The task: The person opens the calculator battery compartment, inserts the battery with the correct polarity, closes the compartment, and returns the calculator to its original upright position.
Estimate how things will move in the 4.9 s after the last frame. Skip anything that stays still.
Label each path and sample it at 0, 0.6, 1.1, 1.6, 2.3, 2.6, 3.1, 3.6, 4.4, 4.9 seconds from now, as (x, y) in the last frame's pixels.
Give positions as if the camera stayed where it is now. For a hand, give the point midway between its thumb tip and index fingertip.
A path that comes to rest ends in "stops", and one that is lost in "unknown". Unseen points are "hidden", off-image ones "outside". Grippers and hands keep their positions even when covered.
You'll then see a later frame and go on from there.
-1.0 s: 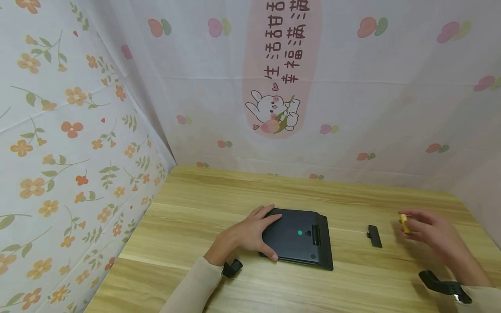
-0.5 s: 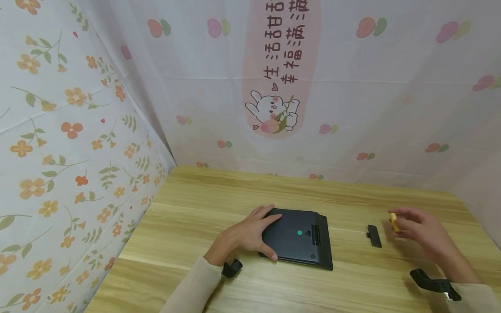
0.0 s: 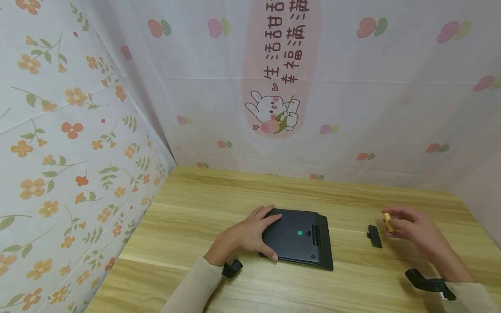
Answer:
yellow battery: (388, 223) (382, 224) (376, 224) (368, 226) (359, 230) (355, 230) (348, 233) (342, 234) (335, 232) (332, 230)
right hand: (388, 216) (380, 218) (375, 218) (368, 219) (357, 224) (353, 226) (347, 228) (341, 230) (333, 229) (330, 226)

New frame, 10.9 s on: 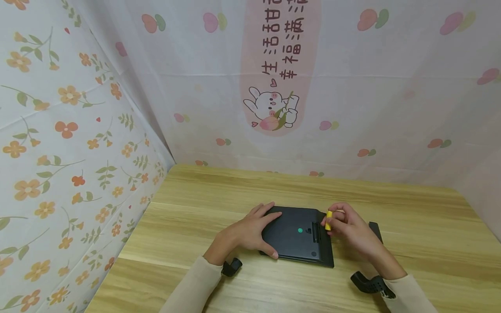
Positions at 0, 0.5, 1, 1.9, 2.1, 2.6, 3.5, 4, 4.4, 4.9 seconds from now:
yellow battery: (328, 221) (324, 223) (318, 226) (316, 230) stops
right hand: (332, 214) (326, 218) (320, 221) (316, 226) (316, 226) (316, 227) (316, 234) (317, 241) stops

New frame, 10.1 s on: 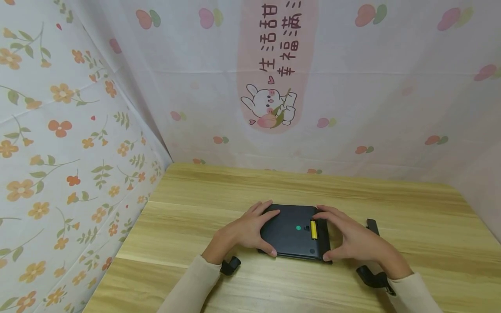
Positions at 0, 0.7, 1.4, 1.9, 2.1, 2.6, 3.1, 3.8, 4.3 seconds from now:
black battery cover: (373, 230) (373, 230) (373, 230) (373, 230) (372, 229) (373, 229) (372, 227) (369, 224) (363, 224)
right hand: (319, 237) (362, 226) (370, 231) (370, 232) (370, 232) (371, 231) (370, 231) (365, 227) (360, 228)

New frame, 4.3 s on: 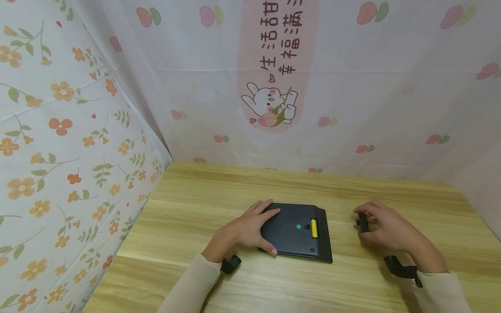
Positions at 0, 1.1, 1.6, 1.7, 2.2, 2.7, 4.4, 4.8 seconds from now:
black battery cover: (363, 223) (342, 226) (331, 228) (330, 228) (322, 226) stops
right hand: (360, 227) (342, 231) (333, 231) (331, 230) (321, 229) (318, 229) stops

